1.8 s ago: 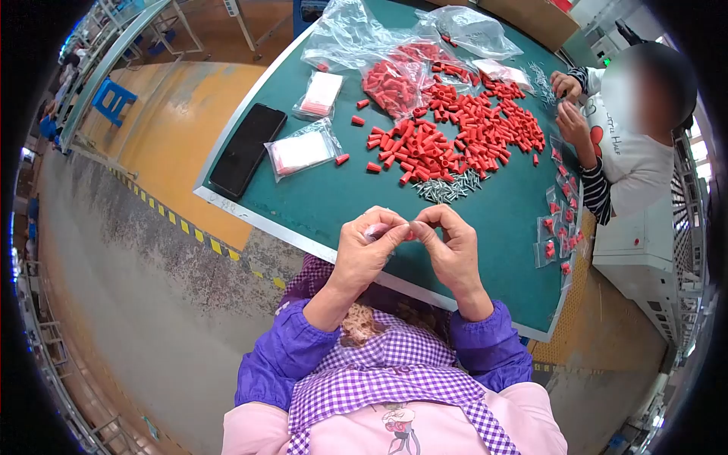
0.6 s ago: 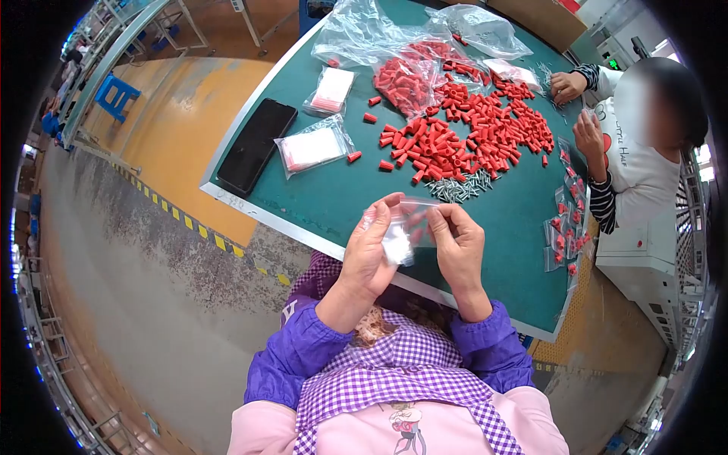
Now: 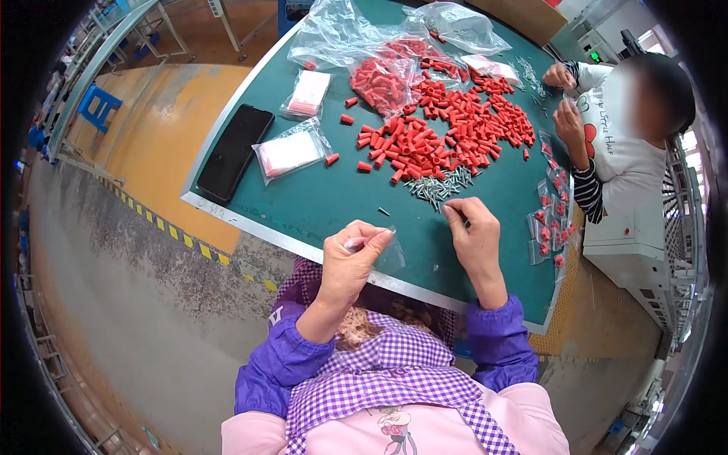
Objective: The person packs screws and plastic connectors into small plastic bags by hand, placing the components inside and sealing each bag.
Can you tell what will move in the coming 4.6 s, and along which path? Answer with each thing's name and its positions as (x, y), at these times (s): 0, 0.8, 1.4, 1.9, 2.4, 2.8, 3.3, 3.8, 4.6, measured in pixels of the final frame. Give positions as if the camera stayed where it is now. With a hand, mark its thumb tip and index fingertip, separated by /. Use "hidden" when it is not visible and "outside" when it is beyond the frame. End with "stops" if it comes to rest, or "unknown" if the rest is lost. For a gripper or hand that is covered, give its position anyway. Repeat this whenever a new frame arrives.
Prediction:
stack of small clear zip bags: (356, 242) (361, 242) (382, 239) (372, 236) (360, 215) (367, 218) (364, 226) (359, 230) (373, 247)
small clear zip bag: (388, 249) (384, 238) (389, 239) (385, 232) (374, 215) (375, 221) (387, 223) (404, 229) (475, 225)
red plastic connectors: hidden hidden hidden (387, 159) (388, 189) (389, 208) (390, 229) (408, 234) (479, 231)
left hand: (389, 236)/(387, 237) (395, 237)/(382, 243) (402, 238)/(386, 231) (396, 234)/(379, 230) (384, 216)/(368, 210) (381, 221)/(372, 207) (387, 222)/(385, 207) (392, 228)/(391, 220) (386, 220)/(395, 209)
right hand: (446, 208)/(449, 206) (432, 193)/(434, 187) (415, 247)/(402, 234) (398, 174)/(388, 168) (385, 200)/(384, 189) (382, 222)/(377, 210) (410, 201)/(409, 198) (415, 219)/(412, 217) (490, 220)/(489, 219)

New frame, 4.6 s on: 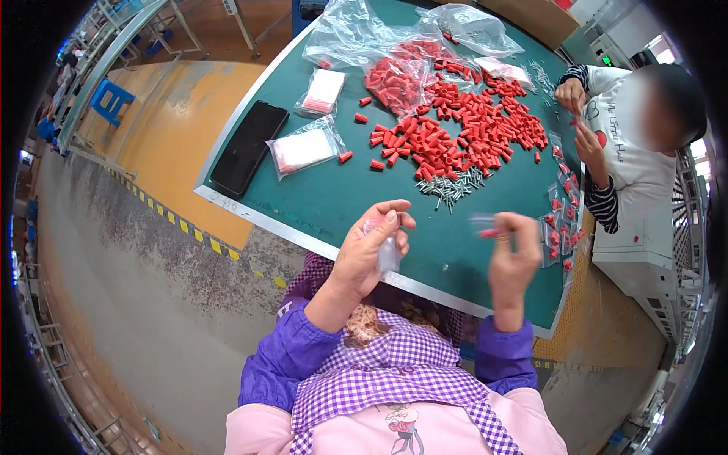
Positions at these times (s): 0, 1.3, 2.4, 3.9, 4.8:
stack of small clear zip bags: (384, 245) (387, 246) (385, 245) (371, 231) (372, 227)
small clear zip bag: (486, 225) (530, 244) stops
small clear zip bag: hidden (421, 259) (408, 238) (387, 222) (397, 220)
red plastic connectors: (489, 232) (535, 243) stops
red plastic connectors: hidden hidden hidden (380, 144) (399, 230)
left hand: (397, 217)/(407, 207) (416, 241)/(423, 235) (418, 244)/(405, 244) (400, 228)/(384, 224) (398, 216)/(406, 198)
right hand: (500, 221)/(499, 220) (424, 241)/(421, 243) (457, 207)/(460, 205) (394, 163)/(388, 156) (414, 195)/(413, 192)

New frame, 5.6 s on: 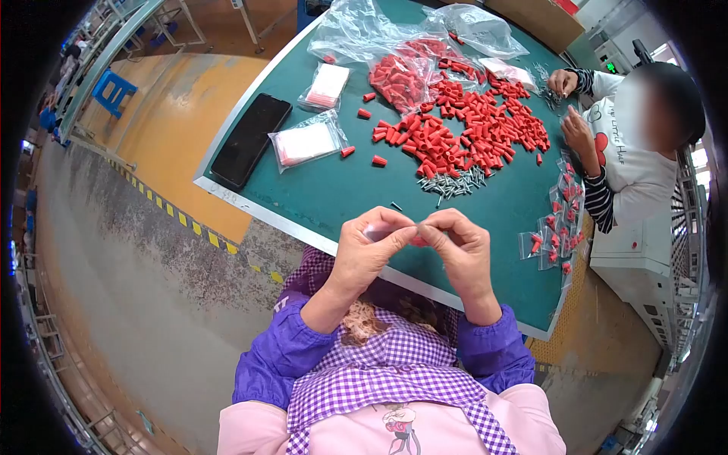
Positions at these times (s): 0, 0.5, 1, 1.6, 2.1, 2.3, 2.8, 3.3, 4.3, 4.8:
stack of small clear zip bags: (375, 232) (387, 242) (391, 237) (380, 244) (371, 233) (373, 235) (376, 239) (385, 236) (388, 232) (367, 221)
small clear zip bag: (417, 237) (498, 224) (527, 241) stops
small clear zip bag: hidden hidden (398, 240) (411, 231) (410, 241) (408, 241) (408, 242) (412, 233) (404, 228) (382, 214)
red plastic connectors: (419, 241) (501, 231) (530, 244) stops
red plastic connectors: (379, 160) (379, 160) (379, 160) (379, 160) (379, 160) (379, 160) (379, 160) (379, 160) (379, 160) (375, 135)
left hand: (414, 229)/(412, 227) (398, 214)/(412, 204) (383, 204)/(402, 191) (382, 210)/(402, 203) (406, 223)/(410, 222) (413, 226)/(410, 227) (414, 234)/(409, 231) (422, 236)/(405, 236) (414, 232)/(401, 223) (393, 218)/(379, 211)
right hand: (426, 228)/(424, 226) (510, 223)/(512, 220) (401, 233)/(400, 233) (421, 220)/(416, 224) (437, 203)/(440, 193) (439, 193)/(434, 184) (434, 188)/(435, 181) (441, 181)/(442, 179) (401, 174)/(398, 154) (379, 141)/(377, 135)

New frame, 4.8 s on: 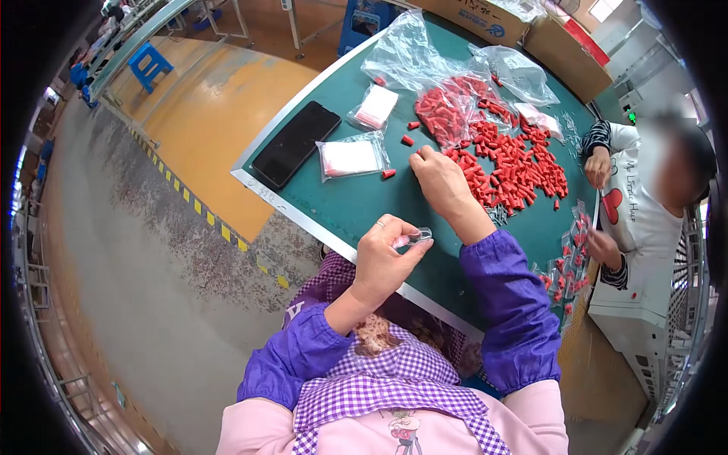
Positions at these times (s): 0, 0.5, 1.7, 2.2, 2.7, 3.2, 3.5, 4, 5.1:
stack of small clear zip bags: (402, 241) (401, 231) (405, 242) (414, 252) (419, 257) (424, 260) (411, 263) (403, 258) (422, 253)
small clear zip bag: (420, 237) (416, 232) (445, 246) (445, 256) (547, 263) (551, 247) stops
small clear zip bag: hidden hidden hidden hidden hidden (429, 262) (444, 263) (432, 273) (435, 254)
red plastic connectors: (416, 163) (415, 230) (444, 249) (444, 260) (548, 276) (550, 253) stops
left hand: (426, 242)/(414, 234) (422, 235)/(413, 223) (431, 244)/(430, 241) (443, 251)/(443, 244) (418, 224)/(434, 218) (416, 226)/(435, 220) (422, 239)/(434, 229) (439, 255)/(435, 257) (449, 258)/(432, 251)
right hand: (419, 169)/(418, 163) (427, 234)/(422, 214) (459, 238)/(457, 237) (450, 251)/(450, 251) (543, 255)/(547, 254) (439, 249)/(436, 248) (455, 250)/(448, 251) (472, 236)/(473, 229) (467, 236)/(467, 231)

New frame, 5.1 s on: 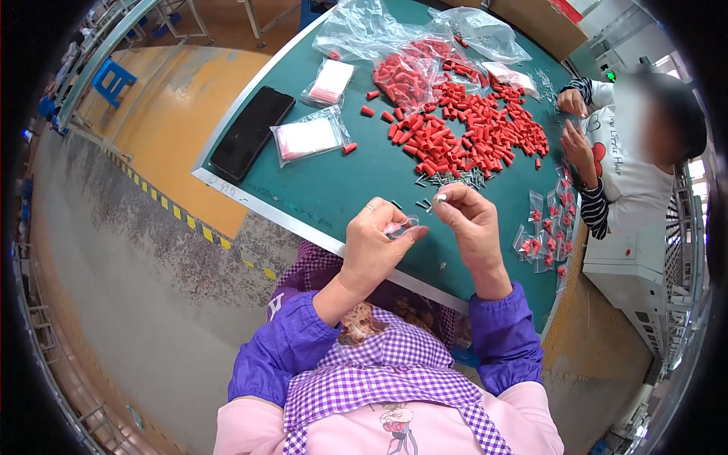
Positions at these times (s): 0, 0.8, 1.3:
stack of small clear zip bags: (392, 229) (383, 226) (383, 212)
small clear zip bag: (406, 227) (396, 221) (391, 212)
red plastic connectors: hidden (429, 157) (406, 199)
left hand: (422, 231)/(402, 225) (409, 223)/(390, 219) (406, 214)/(390, 205)
right hand: (438, 204)/(438, 199) (428, 168)/(424, 153) (409, 208)/(398, 191)

